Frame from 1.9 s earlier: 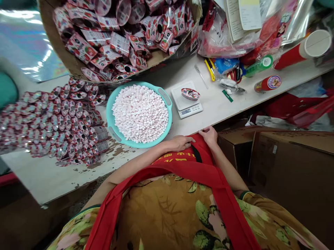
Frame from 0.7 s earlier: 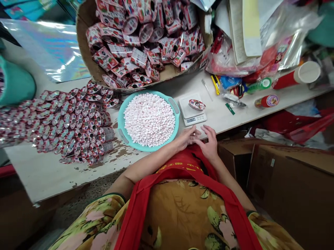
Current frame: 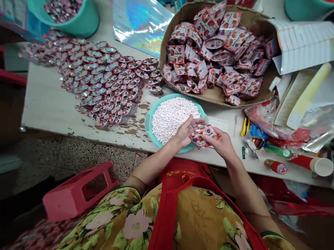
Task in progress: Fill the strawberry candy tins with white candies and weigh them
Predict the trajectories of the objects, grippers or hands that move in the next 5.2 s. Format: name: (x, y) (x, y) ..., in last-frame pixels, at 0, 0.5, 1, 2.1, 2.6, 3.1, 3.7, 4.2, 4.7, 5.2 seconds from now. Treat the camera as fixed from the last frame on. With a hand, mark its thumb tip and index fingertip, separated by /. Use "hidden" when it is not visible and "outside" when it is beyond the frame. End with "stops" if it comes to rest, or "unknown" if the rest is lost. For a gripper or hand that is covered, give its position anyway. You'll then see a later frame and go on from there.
strawberry candy tin: (204, 136) (220, 136) (221, 133) (221, 133) (221, 133) (221, 133) (221, 133) (241, 146) (241, 155) (240, 154)
left hand: (193, 115)/(203, 122) (191, 113)/(190, 118) (187, 111)/(187, 112) (149, 128)/(144, 131) (157, 106)/(154, 109) (165, 119)/(166, 123) (193, 143)/(194, 139) (207, 162)/(207, 157) (211, 160)/(209, 154) (212, 157)/(208, 152)
right hand: (204, 138)/(205, 133) (213, 141)/(219, 131) (223, 137)/(229, 131) (195, 149)/(193, 151) (170, 155)/(167, 157) (218, 150)/(221, 148) (217, 141)/(226, 131) (233, 146)/(239, 142) (234, 156)/(239, 152) (234, 156)/(238, 152)

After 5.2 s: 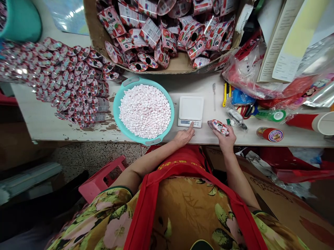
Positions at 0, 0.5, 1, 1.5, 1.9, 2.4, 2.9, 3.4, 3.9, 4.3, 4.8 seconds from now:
strawberry candy tin: (219, 127) (218, 128) (218, 128) (208, 117) (199, 110) (193, 107) (193, 107) (193, 107) (193, 107) (189, 105) (161, 118)
left hand: (194, 135)/(191, 132) (193, 136)/(191, 133) (190, 134)/(193, 130) (155, 136)/(148, 128) (161, 137)/(152, 127) (161, 137)/(152, 127) (161, 137)/(151, 127) (143, 133)/(139, 122) (140, 116)/(138, 106) (139, 107)/(147, 104) (149, 100)/(157, 106)
right hand: (214, 130)/(221, 125) (212, 131)/(220, 125) (213, 131)/(220, 125) (203, 121)/(211, 113) (195, 113)/(202, 105) (191, 112)/(195, 103) (217, 122)/(216, 118) (203, 131)/(211, 129) (192, 115)/(205, 102) (188, 111)/(196, 106) (160, 120)/(168, 115)

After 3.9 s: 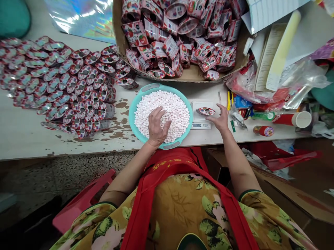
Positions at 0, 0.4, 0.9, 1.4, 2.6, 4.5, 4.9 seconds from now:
strawberry candy tin: (206, 111) (207, 110) (188, 122) (207, 118) (209, 112) hidden hidden
left hand: (170, 121)/(166, 111) (177, 111)/(179, 109) (176, 105)/(183, 111) (169, 108)/(173, 106) (205, 113)/(208, 103) (106, 122)/(92, 117) (100, 115)/(75, 109)
right hand: (204, 118)/(215, 107) (207, 115)/(212, 110) (189, 124)/(192, 119) (203, 122)/(208, 115) (249, 82)/(253, 76) (184, 55)/(197, 46) (68, 53)/(81, 35)

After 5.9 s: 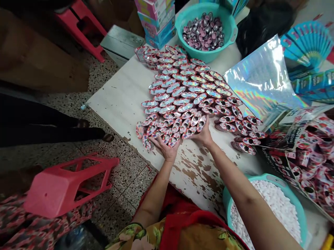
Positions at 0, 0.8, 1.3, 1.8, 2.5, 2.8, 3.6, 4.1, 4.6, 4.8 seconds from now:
large cluster of strawberry candy tins: (177, 99) (171, 96) stops
small bunch of strawberry candy tins: (240, 128) (244, 135) (208, 131) (211, 129) (207, 131) stops
handful of white candies: hidden hidden hidden hidden hidden hidden (285, 230) outside outside outside
left hand: (179, 139)/(157, 134) (262, 137)/(254, 131) (227, 135)/(222, 131) (223, 143)/(222, 142) (271, 224)/(266, 205) (266, 215)/(259, 203) (297, 220)/(289, 221) outside outside outside

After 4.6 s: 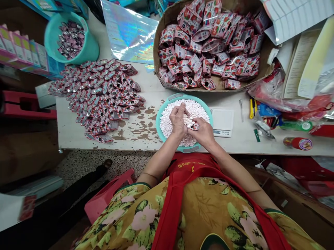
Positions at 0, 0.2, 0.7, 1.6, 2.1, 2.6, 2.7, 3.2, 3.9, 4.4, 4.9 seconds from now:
strawberry candy tin: (194, 125) (193, 124) (195, 125) (219, 123) (225, 116) stops
strawberry candy tin: hidden hidden hidden hidden hidden (220, 75) (236, 80) (196, 129) (194, 125) (200, 126) (203, 127)
handful of white candies: hidden hidden hidden hidden hidden (187, 117) (184, 116) (183, 119) (191, 120) (200, 121) hidden
left hand: (186, 102)/(185, 113) (186, 101)/(186, 112) (188, 100)/(191, 112) (196, 110)/(191, 117) (199, 119)/(192, 112) (190, 115)/(189, 114) (187, 112)/(187, 113) (182, 105)/(180, 113) (192, 103)/(190, 114) (202, 100)/(199, 108) (201, 103)/(202, 111)
right hand: (189, 128)/(189, 121) (189, 127)/(189, 120) (191, 127)/(191, 120) (215, 123)/(218, 114) (223, 90)/(229, 84) (218, 71)/(218, 74) (239, 75)/(232, 78) (192, 132)/(192, 124) (190, 128)/(191, 122) (196, 128)/(197, 122) (197, 129)/(197, 121)

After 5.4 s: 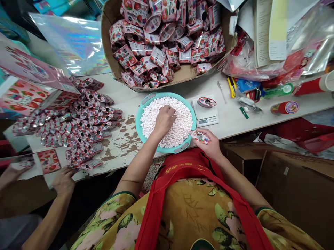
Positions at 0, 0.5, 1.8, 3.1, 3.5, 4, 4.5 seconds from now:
strawberry candy tin: (200, 137) (218, 136) (236, 130) (224, 128) (223, 126) (235, 127) (234, 127)
left hand: (174, 116)/(176, 114) (166, 115)/(163, 111) (205, 101)/(209, 102) (174, 115)/(175, 113) (176, 108)/(174, 106) (209, 104)/(211, 105) (195, 91)/(196, 91)
right hand: (194, 140)/(196, 131) (211, 137)/(216, 130) (230, 130)/(233, 125) (217, 129)/(222, 124) (217, 127)/(221, 122) (229, 128)/(233, 123) (229, 127)/(232, 123)

